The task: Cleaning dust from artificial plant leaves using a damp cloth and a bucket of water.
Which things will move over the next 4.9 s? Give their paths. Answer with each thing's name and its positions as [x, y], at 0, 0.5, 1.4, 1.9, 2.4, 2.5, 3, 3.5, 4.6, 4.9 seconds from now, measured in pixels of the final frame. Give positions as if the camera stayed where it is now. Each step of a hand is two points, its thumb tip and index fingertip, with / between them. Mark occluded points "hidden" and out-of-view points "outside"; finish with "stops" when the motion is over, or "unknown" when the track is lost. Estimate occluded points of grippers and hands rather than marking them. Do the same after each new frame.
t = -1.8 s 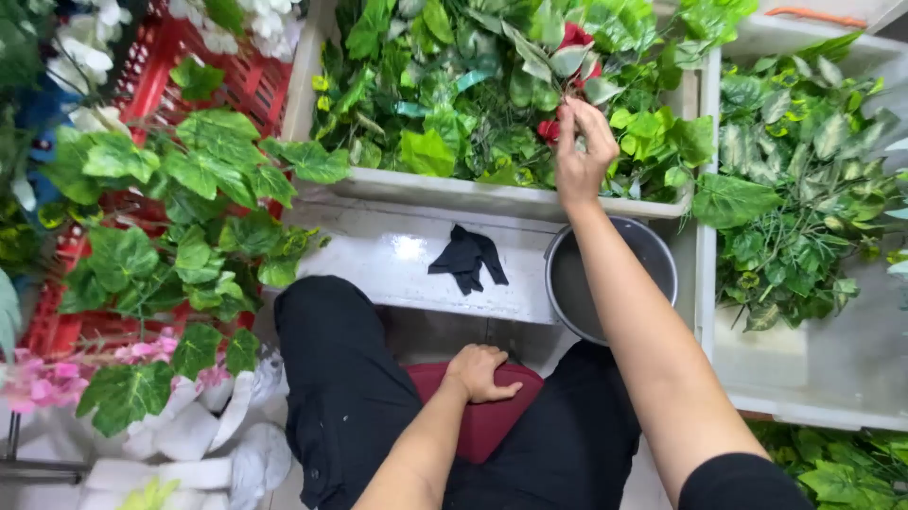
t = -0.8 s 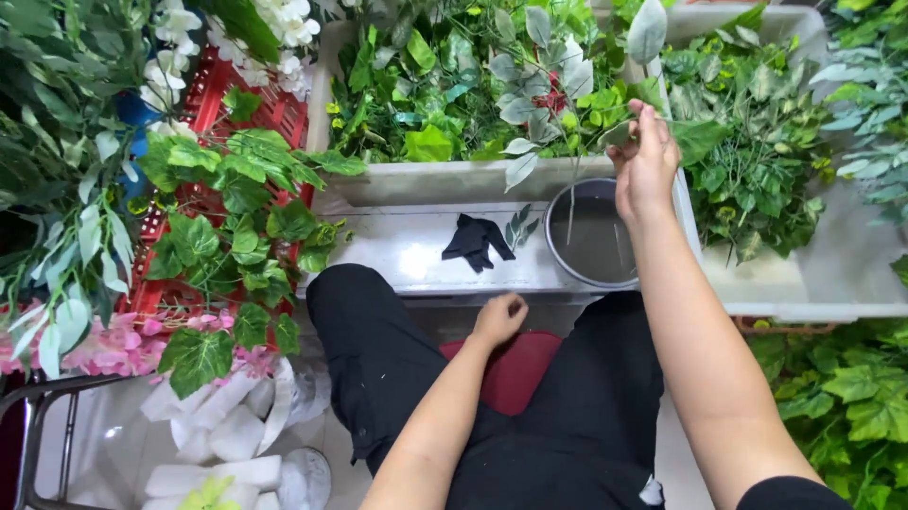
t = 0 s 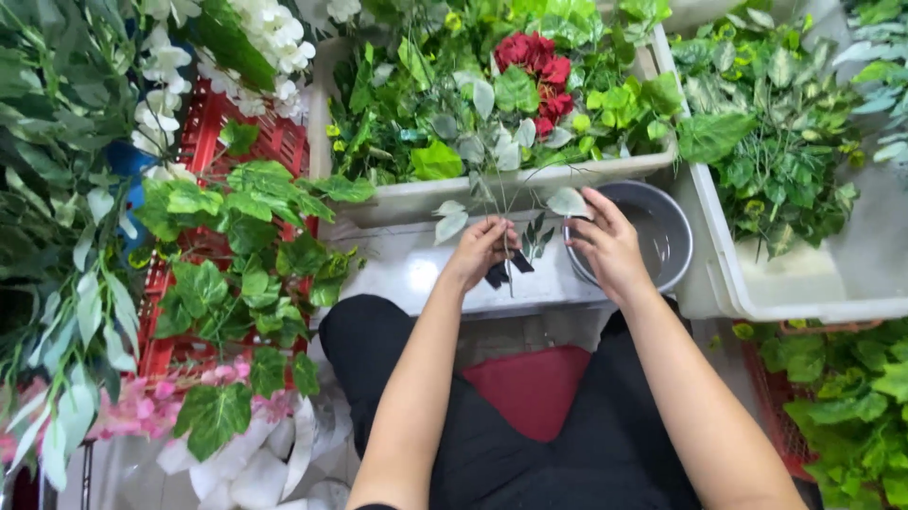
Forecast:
variegated artificial leaf branch: [490, 156] [472, 167] [482, 170] [494, 132] [436, 136] [413, 138] [492, 140] [441, 141] [409, 156] [411, 156]
black cloth: [508, 266] [508, 266] [508, 266] [508, 266] [508, 266] [508, 266] [508, 266] [508, 266] [480, 254] [471, 277]
small dark green leaf sprig: [536, 235] [536, 235] [536, 235] [536, 235] [536, 235] [525, 236] [529, 249] [553, 136] stops
left hand: [505, 223]/[511, 224] [529, 243]/[516, 250] [523, 260]/[499, 267] [504, 230]/[507, 224] [459, 204]/[487, 221] [444, 202]/[468, 220] [470, 216]/[464, 214] [465, 210]/[443, 209] [448, 193]/[453, 197] [444, 193]/[451, 188]
right hand: [576, 223]/[583, 190] [504, 150]/[493, 145] [486, 146]/[507, 159] [527, 95]/[525, 119] [534, 214]/[528, 213] [516, 245]/[508, 241] [526, 256]/[522, 247] [548, 155]/[557, 128] [482, 251]/[492, 225] [479, 291]/[476, 280]

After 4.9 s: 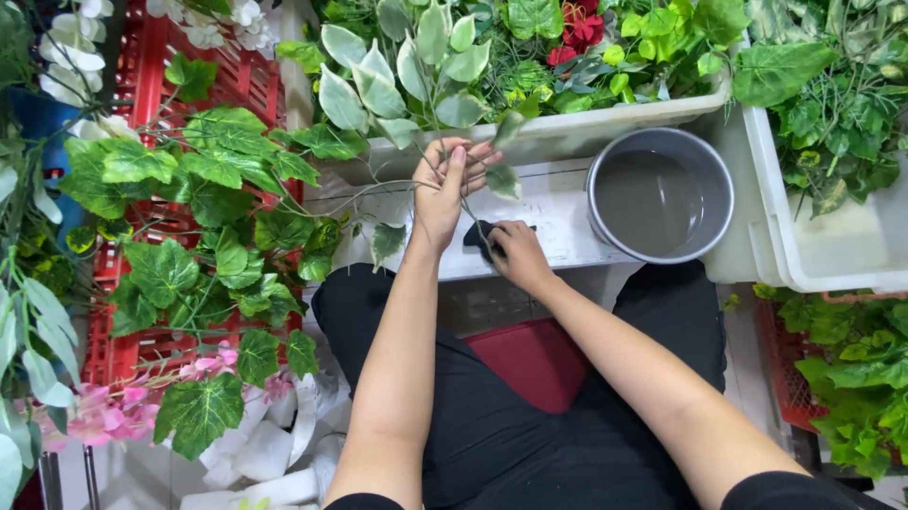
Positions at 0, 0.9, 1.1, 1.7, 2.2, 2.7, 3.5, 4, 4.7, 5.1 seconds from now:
variegated artificial leaf branch: [418, 99] [452, 101] [453, 106] [457, 104] [461, 104] [462, 104] [463, 103] [462, 104] [469, 108] [471, 105]
black cloth: [482, 238] [631, 198] [629, 203] [656, 203] [660, 185] [653, 181] [652, 194] [677, 181] stops
left hand: [460, 148]/[468, 140] [490, 152]/[494, 137] [493, 154]/[500, 142] [485, 146]/[502, 139] [490, 148]/[507, 142] [490, 149]/[508, 143] [490, 148]/[508, 142] [489, 150]/[507, 143] [503, 165]/[515, 154] [503, 162]/[519, 148]
right hand: [492, 254]/[489, 242] [622, 199]/[638, 183] [602, 215]/[618, 197] [631, 197]/[631, 196] [659, 149]/[634, 169] [645, 162]/[644, 183] [630, 174]/[634, 170] [699, 143]/[654, 176] [671, 152]/[655, 172] [662, 154]/[650, 158]

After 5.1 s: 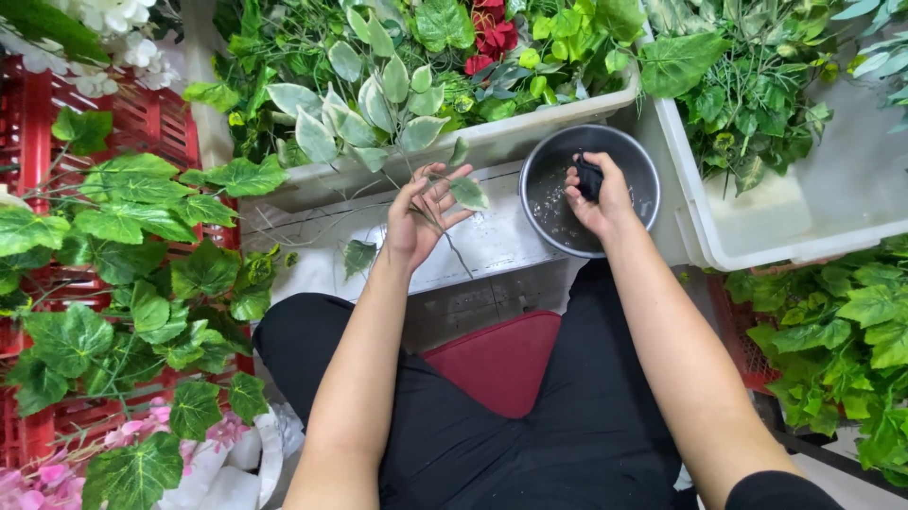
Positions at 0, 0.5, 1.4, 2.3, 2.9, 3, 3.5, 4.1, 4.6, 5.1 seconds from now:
variegated artificial leaf branch: [383, 127] [385, 128] [383, 128] [385, 130] [383, 139] [386, 139] [373, 136] [371, 139] [388, 145] [391, 144]
black cloth: [587, 177] [587, 178] [580, 196] [586, 183] [526, 173] [498, 184] [516, 199] [511, 213] [497, 219] [513, 218]
left hand: [424, 180]/[439, 165] [429, 178]/[459, 167] [424, 173]/[457, 161] [431, 177]/[464, 166] [439, 182]/[463, 171] [446, 183]/[469, 173] [424, 178]/[445, 164] [425, 186]/[446, 171] [437, 195]/[455, 184] [439, 198]/[458, 186]
right hand: [584, 153]/[575, 157] [613, 134]/[582, 165] [569, 164]/[573, 151] [596, 142]/[584, 160] [525, 172]/[524, 142] [487, 189]/[485, 154] [513, 198]/[504, 188] [513, 204]/[514, 187] [504, 216]/[501, 200] [506, 211]/[510, 197]

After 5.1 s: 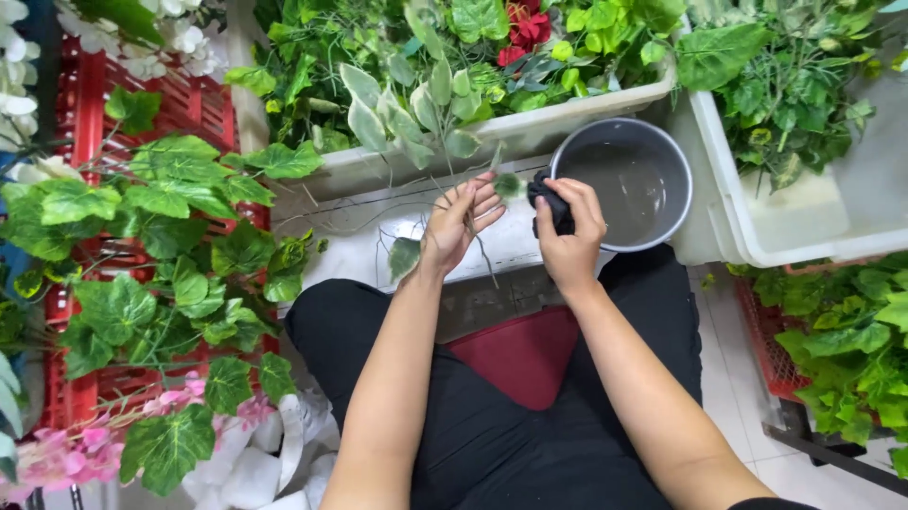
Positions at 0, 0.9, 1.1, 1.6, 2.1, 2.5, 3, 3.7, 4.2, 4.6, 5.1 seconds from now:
variegated artificial leaf branch: [426, 130] [420, 174] [413, 198] [419, 197] [419, 198] [467, 195] [440, 195] [401, 207] [421, 197] stops
black cloth: [549, 203] [562, 221] [538, 245] [518, 247] [540, 238] [567, 227] [548, 233] [541, 246] [507, 245] [516, 235] [510, 248]
left hand: [471, 185]/[490, 174] [468, 226]/[483, 209] [478, 241]/[491, 221] [476, 245]/[487, 225] [477, 245]/[494, 223] [508, 252]/[523, 238] [504, 262]/[494, 236] [478, 235]/[466, 238] [487, 242]/[475, 242] stops
right hand: [542, 196]/[546, 181] [558, 205]/[556, 193] [526, 239]/[530, 224] [509, 250]/[511, 230] [540, 218]/[535, 202] [549, 211]/[550, 201] [525, 219]/[533, 222] [557, 228]/[557, 219] [504, 245]/[495, 235] [523, 226]/[512, 216] [510, 249]/[505, 238]

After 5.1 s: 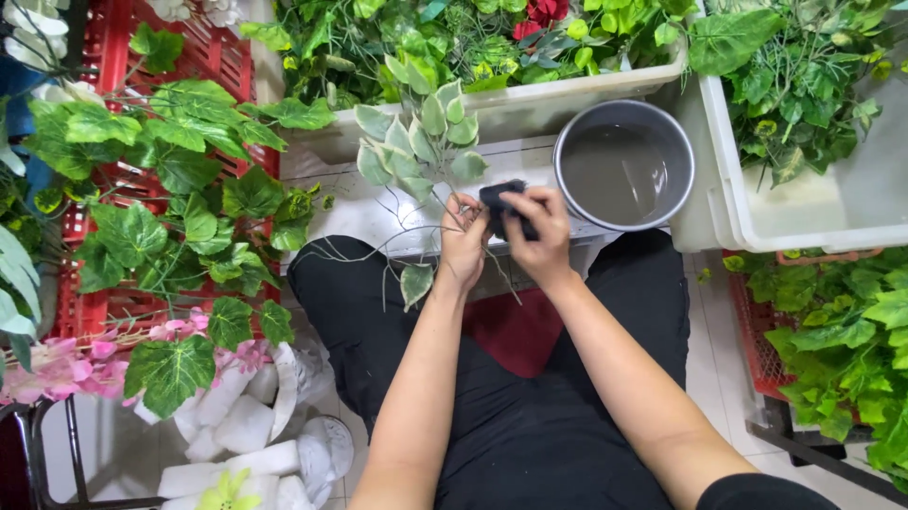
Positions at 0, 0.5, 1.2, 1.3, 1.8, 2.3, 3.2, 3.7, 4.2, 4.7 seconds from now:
variegated artificial leaf branch: [426, 156] [438, 149] [515, 150] [511, 147] [522, 156] [514, 152] [443, 146] [452, 147] [446, 152] [467, 148]
black cloth: [508, 207] [503, 211] [544, 222] [552, 215] [550, 226] [544, 229] [552, 209] [485, 214] [496, 211] [500, 214]
left hand: [486, 207]/[473, 207] [495, 217]/[477, 211] [512, 219]/[530, 232] [509, 216]/[523, 207] [512, 233]/[519, 217] [504, 227]/[501, 202] [471, 197]/[470, 195] [474, 203]/[473, 194] [469, 198]/[470, 194] [477, 208]/[483, 197]
right hand: [508, 208]/[504, 196] [517, 206]/[507, 191] [539, 171]/[544, 165] [548, 167]/[550, 166] [525, 197]/[527, 183] [518, 215]/[524, 207] [544, 182]/[547, 161] [481, 212]/[480, 191] [501, 205]/[493, 192] [502, 203]/[497, 189]

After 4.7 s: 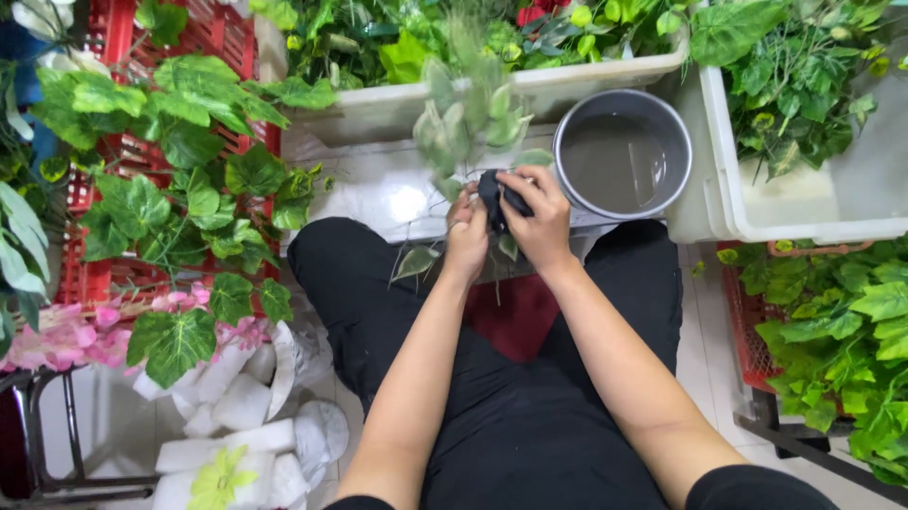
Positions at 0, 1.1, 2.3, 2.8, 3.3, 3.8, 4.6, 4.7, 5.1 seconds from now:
variegated artificial leaf branch: [468, 135] [449, 63] [430, 112] [435, 112] [412, 109] [428, 124] [446, 133] stops
black cloth: [499, 198] [520, 208] [564, 195] [566, 125] [629, 140] [548, 188] [562, 190] [551, 179] [554, 171]
left hand: [477, 194]/[483, 184] [468, 117]/[483, 115] [472, 180]/[527, 134] [518, 168]/[541, 164] [500, 131]/[526, 135] [528, 156]/[546, 144] [550, 180]/[546, 132] stops
right hand: [501, 188]/[497, 174] [528, 184]/[516, 173] [565, 152]/[576, 190] [567, 108]/[577, 131] [631, 136]/[639, 112] [540, 194]/[554, 171] [545, 191]/[547, 179] [542, 190]/[544, 176] [556, 178]/[557, 163]

